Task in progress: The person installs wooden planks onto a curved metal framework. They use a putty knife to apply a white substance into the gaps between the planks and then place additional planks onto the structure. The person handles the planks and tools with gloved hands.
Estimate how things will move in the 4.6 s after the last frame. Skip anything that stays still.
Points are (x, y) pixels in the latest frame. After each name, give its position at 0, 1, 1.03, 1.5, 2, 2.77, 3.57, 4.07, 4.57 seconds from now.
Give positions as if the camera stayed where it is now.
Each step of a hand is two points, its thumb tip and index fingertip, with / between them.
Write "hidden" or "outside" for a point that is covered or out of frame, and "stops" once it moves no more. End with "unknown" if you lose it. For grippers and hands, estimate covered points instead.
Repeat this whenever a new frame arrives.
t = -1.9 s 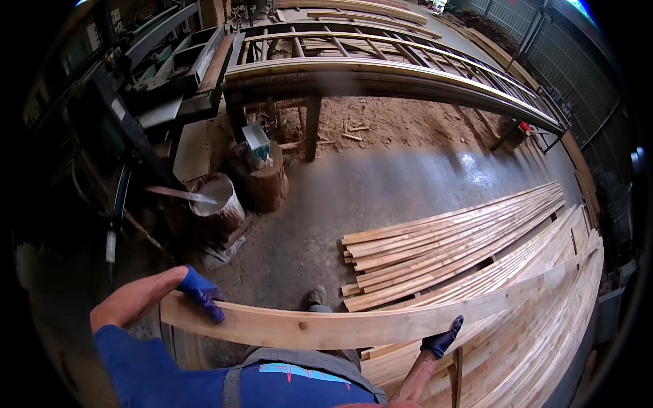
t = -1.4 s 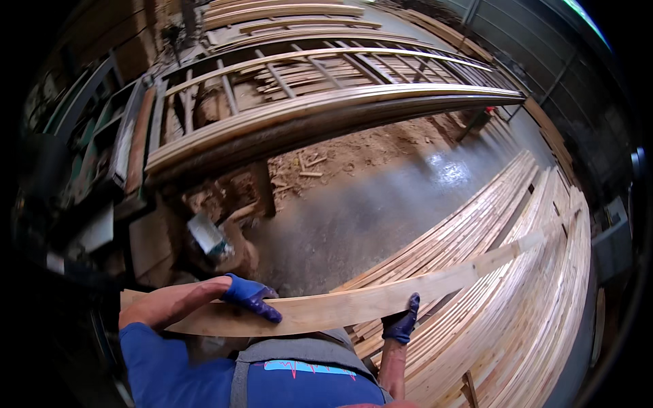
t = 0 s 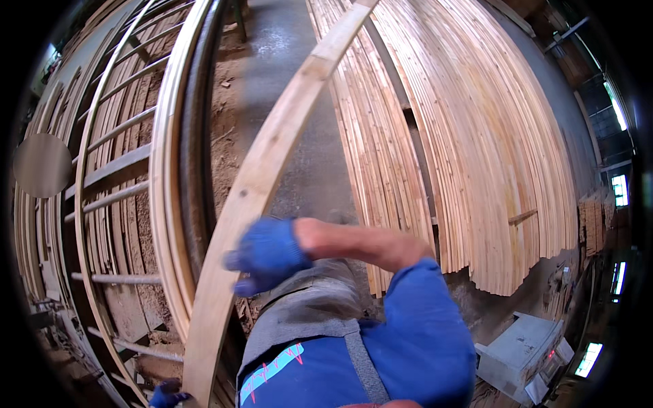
long finger-jointed wooden plank: (281, 133) (361, 6) (361, 2) outside outside outside outside outside outside
left hand: (190, 390)/(187, 377) (323, 47)/(325, 48) (327, 42)/(330, 44) (351, 21)/(345, 28) (339, 5)/(338, 11) outside (174, 9)/(176, 4) (158, 26)/(152, 29) (147, 35)/(139, 56)
right hand: (245, 291)/(251, 274) (387, 51)/(387, 60) (388, 48)/(386, 57) (380, 8)/(363, 6) outside outside outside outside outside/(177, 4)

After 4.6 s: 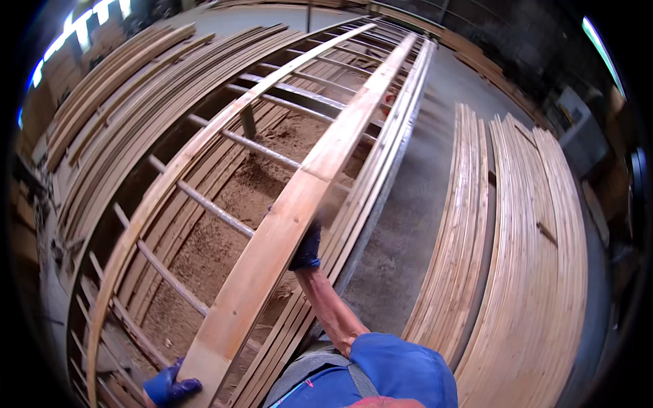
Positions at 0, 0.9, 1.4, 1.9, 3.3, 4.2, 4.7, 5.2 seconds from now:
long finger-jointed wooden plank: (314, 178) (193, 365) outside outside hidden hidden hidden hidden
left hand: (203, 384)/(189, 373) (241, 337)/(209, 309) (252, 344)/(230, 336) outside unknown
right hand: (316, 213)/(295, 201) (233, 264)/(237, 258) (250, 282)/(260, 273) outside/(163, 404) unknown

